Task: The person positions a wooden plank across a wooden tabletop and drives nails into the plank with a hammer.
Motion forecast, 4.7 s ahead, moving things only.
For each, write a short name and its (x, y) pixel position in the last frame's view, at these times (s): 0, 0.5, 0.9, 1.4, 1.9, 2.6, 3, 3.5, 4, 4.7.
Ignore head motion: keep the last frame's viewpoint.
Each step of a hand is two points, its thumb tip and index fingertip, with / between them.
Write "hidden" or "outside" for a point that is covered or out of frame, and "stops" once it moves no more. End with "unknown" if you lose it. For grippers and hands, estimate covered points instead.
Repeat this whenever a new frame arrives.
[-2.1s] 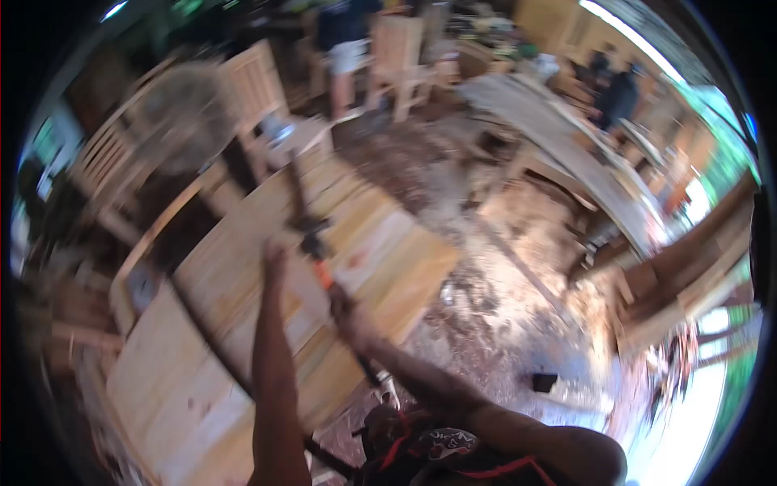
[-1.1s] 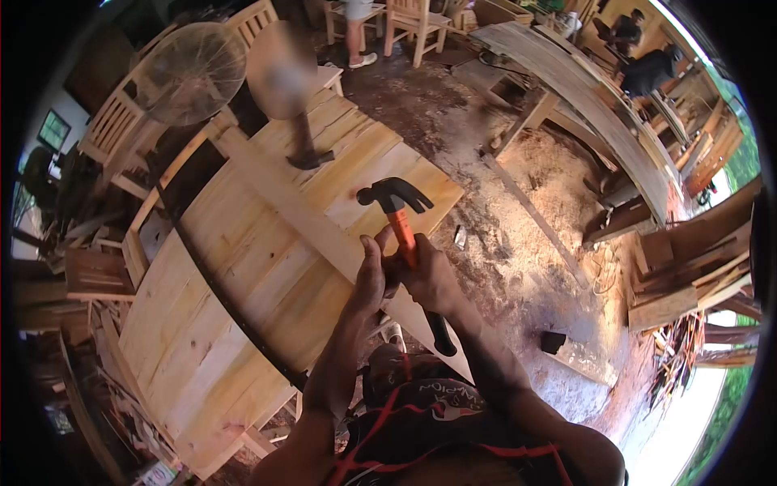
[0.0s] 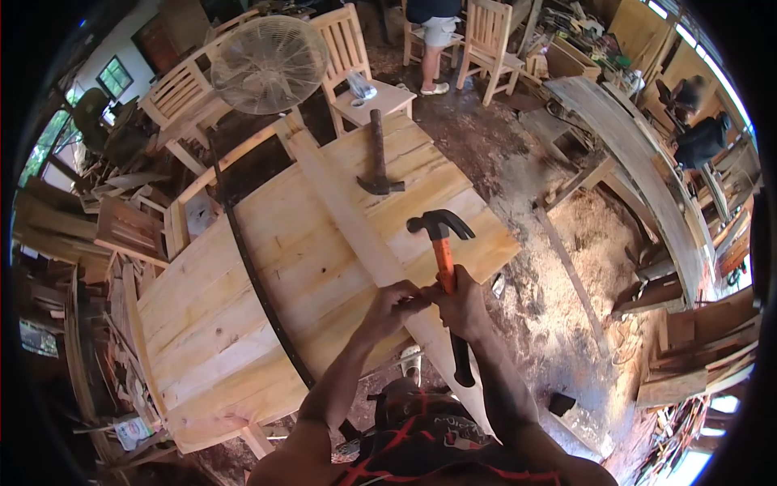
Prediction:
orange and black claw hammer: (447, 275) (463, 282) (439, 256) (380, 196) (379, 204) (377, 164) (391, 203) (445, 273) (469, 300) (470, 304)
left hand: (427, 302)/(426, 300) (351, 200)/(354, 204) (357, 201)/(353, 201) (358, 204)/(356, 204) (357, 206)/(356, 207) (339, 195)/(327, 192) (338, 193)/(329, 189) (326, 224)/(333, 220) (319, 200)/(323, 196) (338, 196)/(341, 189)
right hand: (427, 289)/(442, 282) (443, 289)/(460, 293) (427, 267)/(442, 266) (378, 202)/(372, 173) (378, 209)/(368, 182) (378, 177)/(375, 145) (384, 213)/(384, 187) (433, 278)/(439, 270) (460, 302)/(463, 301) (459, 301)/(465, 307)

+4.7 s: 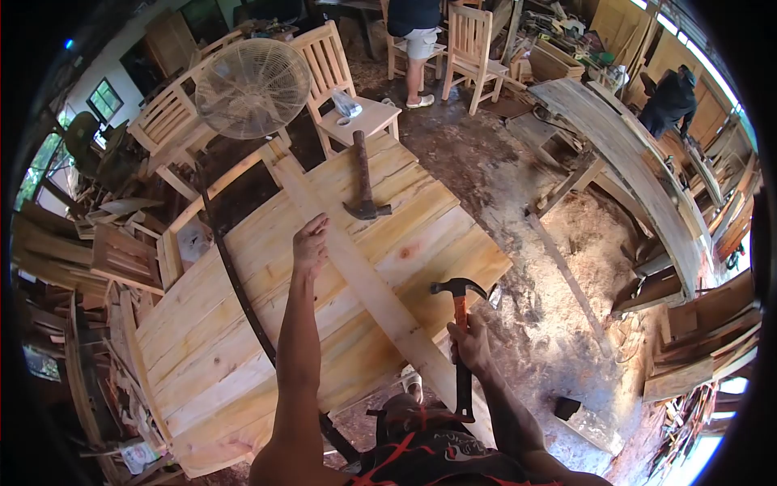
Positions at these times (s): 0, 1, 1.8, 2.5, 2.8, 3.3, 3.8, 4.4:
orange and black claw hammer: (461, 326) (354, 227) (360, 215) (367, 238) (484, 361) (600, 436) (587, 460) (557, 465)
left hand: (324, 225)/(326, 216) (334, 216)/(333, 211) (326, 212)/(329, 204) (321, 201)/(326, 204) (316, 200)/(320, 201) (387, 349)/(384, 347) (435, 405)/(421, 397) (410, 355)/(403, 343)
right hand: (450, 324)/(457, 329) (355, 226)/(349, 230) (356, 223)/(351, 213) (367, 235)/(363, 238) (486, 362)/(480, 366) (595, 439)/(593, 436) (569, 467)/(573, 459) (544, 477)/(546, 469)

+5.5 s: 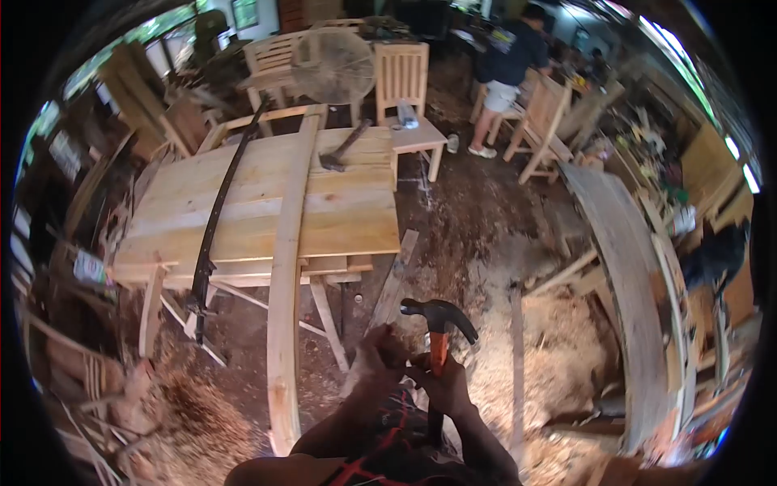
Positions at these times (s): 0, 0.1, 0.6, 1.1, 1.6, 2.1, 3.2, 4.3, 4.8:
orange and black claw hammer: (438, 355) (440, 325) (412, 228) (394, 165) (382, 139) (367, 128) (331, 125) (338, 108) (349, 110)
left hand: (383, 323)/(390, 330) (390, 302)/(398, 309) (365, 223)/(373, 225) (366, 188)/(374, 188) (343, 148)/(344, 149) (310, 150)/(308, 149) (298, 150)/(296, 150) (287, 148)/(288, 150) (329, 110)/(338, 120)
right hand: (411, 368)/(419, 365) (416, 338)/(425, 336) (401, 245)/(408, 243) (390, 176)/(396, 175) (379, 145)/(384, 148) (366, 129)/(369, 134) (333, 127)/(325, 122) (337, 113)/(334, 102) (344, 117)/(343, 116)

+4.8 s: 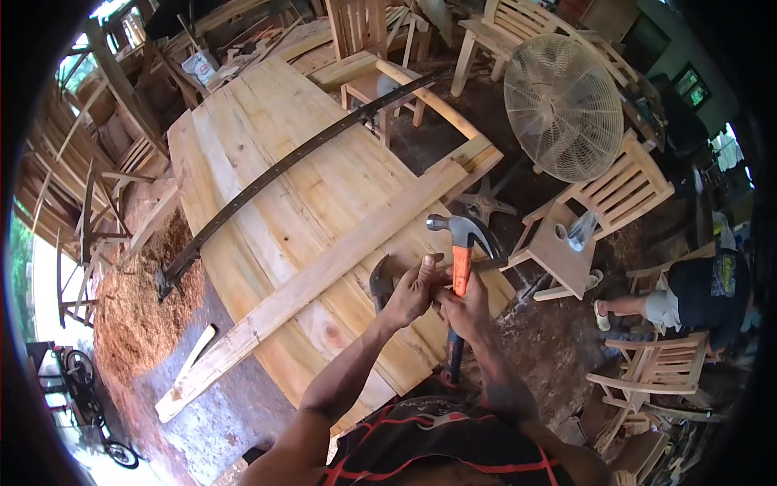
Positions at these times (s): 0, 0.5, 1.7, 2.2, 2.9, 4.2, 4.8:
orange and black claw hammer: (461, 276) (457, 247) (468, 243) (440, 234) (471, 245) (429, 253) (447, 232)
long pale wooden plank: (325, 269) (325, 269) (325, 269) (325, 269) (325, 269) (267, 274) (276, 261)
left hand: (425, 253)/(441, 258) (417, 260)/(420, 249) (403, 225)/(404, 203) (398, 230)/(382, 197) (349, 218)/(329, 203) (305, 253)/(295, 238) (303, 253)/(295, 241)
right hand: (435, 285)/(444, 272) (435, 250)/(443, 242) (455, 246)/(464, 246) (443, 238)/(442, 251) (479, 243)/(470, 257) (429, 257)/(432, 266) (453, 240)/(439, 253)

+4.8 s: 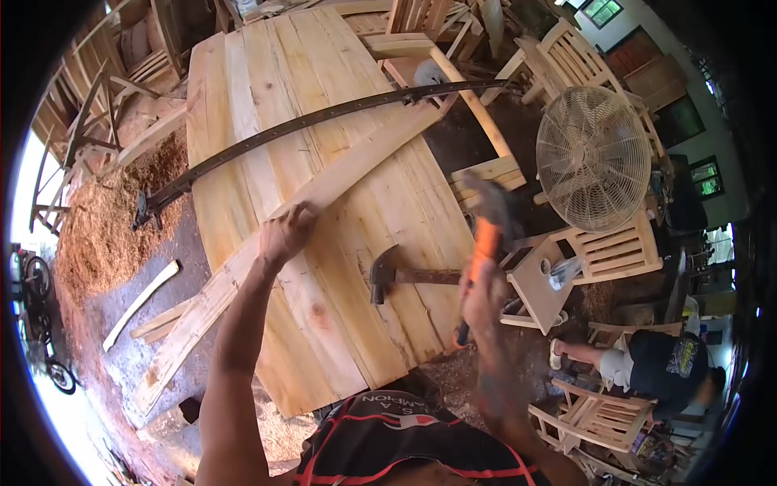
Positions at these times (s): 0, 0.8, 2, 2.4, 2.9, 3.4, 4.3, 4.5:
orange and black claw hammer: (482, 249) (459, 251) (537, 252) (521, 242) (469, 234) (461, 224) (543, 227) (447, 232)
right hand: (490, 261)/(465, 267) (459, 260)/(450, 273) (526, 254)/(512, 258) (488, 240)/(482, 234) (471, 241)/(476, 241) (470, 226)/(473, 228) (522, 232)/(504, 240) (454, 245)/(465, 251)

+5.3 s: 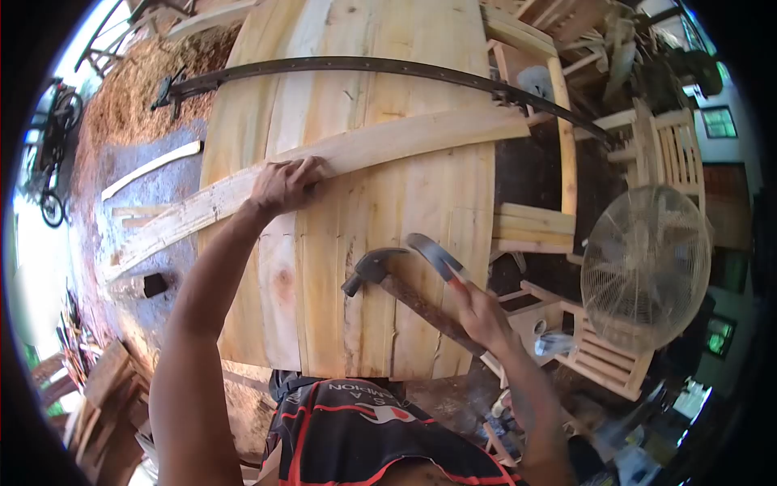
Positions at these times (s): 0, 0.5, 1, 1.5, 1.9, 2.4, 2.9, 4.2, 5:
orange and black claw hammer: (455, 278) (456, 325) (424, 385) (470, 297) (475, 348) (438, 318) (430, 312) (463, 420) (393, 296)
long pale wooden plank: (299, 165) (295, 170) (294, 168) (294, 168) (300, 166) (301, 164) (290, 171) (291, 168) (268, 179)
claw hammer with brown wooden handle: (410, 298) (410, 298) (414, 334) (471, 234) (463, 250) stops
left hand: (317, 178)/(317, 159) (317, 182)/(318, 162) (315, 182)/(319, 163) (318, 183)/(318, 165) (321, 181)/(322, 165) (320, 186)/(319, 168) (314, 183)/(314, 179) (320, 182)/(320, 160) (316, 173)/(318, 151)
right hand: (456, 288)/(463, 298) (419, 339)/(445, 335) (405, 383)/(421, 384) (447, 299)/(462, 299) (457, 362)/(430, 365) (426, 335)/(396, 334) (407, 324)/(392, 326) (421, 436)/(406, 398) (389, 300)/(387, 319)

